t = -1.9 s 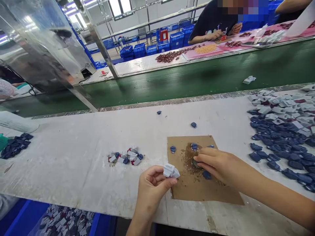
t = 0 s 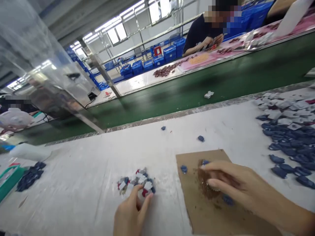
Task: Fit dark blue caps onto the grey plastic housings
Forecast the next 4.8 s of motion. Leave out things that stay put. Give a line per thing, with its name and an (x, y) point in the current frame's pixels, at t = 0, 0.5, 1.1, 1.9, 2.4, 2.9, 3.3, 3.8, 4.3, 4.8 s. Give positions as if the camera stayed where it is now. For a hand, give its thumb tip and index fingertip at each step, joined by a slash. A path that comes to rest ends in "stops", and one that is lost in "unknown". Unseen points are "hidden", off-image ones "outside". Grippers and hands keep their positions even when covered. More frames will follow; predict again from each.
grey plastic housing: (147, 188) hidden hidden (144, 208) stops
grey plastic housing: (209, 94) (209, 94) (191, 108) (190, 211) (189, 213) (189, 211) (199, 220) (202, 228) (197, 219) (195, 224)
dark blue cap: (153, 190) hidden hidden (150, 203) stops
dark blue cap: hidden hidden hidden hidden (213, 185) (213, 185) (213, 211) (216, 222) (208, 218) (206, 228)
left hand: (147, 193)/(145, 193) (198, 95)/(194, 91) (194, 106)/(191, 109) (197, 212)/(188, 202) (199, 216)/(188, 211) (197, 213)/(188, 207) (212, 228)/(198, 219) (218, 231)/(202, 223) (211, 226)/(201, 221) (194, 222)/(194, 216)

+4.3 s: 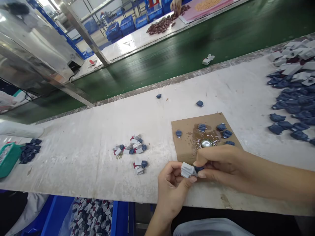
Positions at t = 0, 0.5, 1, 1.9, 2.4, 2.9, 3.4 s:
grey plastic housing: (208, 60) (208, 60) (208, 60) (164, 96) (169, 156) (178, 158) (187, 163)
dark blue cap: (198, 170) (195, 178) hidden hidden hidden hidden hidden
dark blue cap: hidden hidden hidden (272, 86) (218, 138) (211, 146) (200, 158)
left hand: (201, 175)/(191, 173) (184, 174)/(185, 171) (151, 93)/(147, 93) (163, 98)/(161, 99) (174, 155)/(168, 149) (184, 159)/(175, 153) (202, 166)/(187, 161)
right hand: (193, 168)/(205, 176) (169, 129)/(163, 154) (303, 94)/(292, 100) (261, 86)/(265, 84) (221, 137)/(211, 140) (216, 142)/(213, 152) (207, 157)/(204, 161)

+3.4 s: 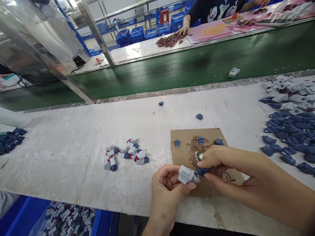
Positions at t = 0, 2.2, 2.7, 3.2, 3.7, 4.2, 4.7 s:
grey plastic housing: (188, 175) (148, 150) (143, 150) stops
grey plastic housing: (234, 72) (234, 72) (234, 72) (228, 60) (193, 158) (185, 170) (181, 171)
dark blue cap: (202, 171) (148, 157) (145, 156) stops
dark blue cap: hidden hidden hidden (273, 123) (237, 159) (211, 154) (208, 158)
left hand: (202, 180)/(186, 172) (148, 155)/(143, 147) (168, 76)/(166, 73) (180, 87)/(171, 89) (185, 157)/(182, 152) (195, 175)/(183, 168) (193, 176)/(180, 173)

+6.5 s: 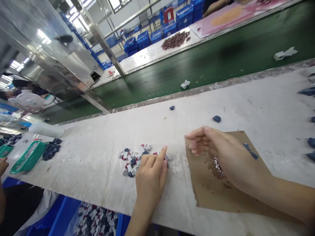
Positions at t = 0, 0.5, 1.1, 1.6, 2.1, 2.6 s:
grey plastic housing: (185, 85) (185, 85) (176, 82) (175, 146) (195, 178) (202, 183)
dark blue cap: hidden hidden hidden (304, 131) (267, 154) (222, 182)
left hand: (163, 161)/(167, 149) (145, 125)/(141, 109) (174, 84)/(170, 84) (178, 147)/(172, 146) (201, 183)/(195, 176) (211, 189)/(201, 183)

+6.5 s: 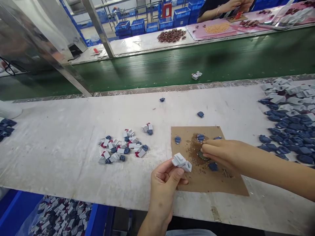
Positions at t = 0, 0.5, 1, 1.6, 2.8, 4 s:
grey plastic housing: (181, 163) (190, 169) (201, 175) (173, 173) hidden (135, 168)
grey plastic housing: (196, 75) (196, 75) (196, 75) (196, 75) (143, 79) (176, 168)
dark blue cap: (223, 154) (212, 163) (208, 176) (182, 176) hidden (142, 167)
left hand: (186, 165)/(182, 159) (200, 173)/(188, 168) (208, 182)/(192, 175) (181, 177)/(171, 176) (154, 75)/(151, 76) (187, 174)/(176, 170)
right hand: (206, 153)/(217, 161) (208, 159)/(213, 167) (202, 172)/(216, 186) (177, 168)/(185, 180) unknown

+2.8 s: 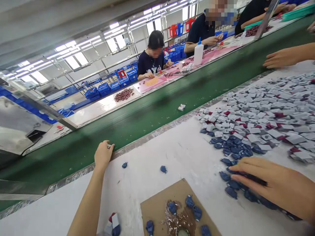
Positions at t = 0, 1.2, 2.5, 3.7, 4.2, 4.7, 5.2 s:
grey plastic housing: (108, 145) outside outside outside hidden hidden hidden
grey plastic housing: (182, 108) (182, 108) (182, 108) (182, 108) (182, 108) (114, 142) (132, 199)
dark blue cap: hidden hidden hidden hidden hidden (243, 174) (219, 164)
left hand: (114, 142)/(112, 143) outside outside outside (95, 207)/(93, 195) (119, 142)/(116, 141) outside/(123, 225)

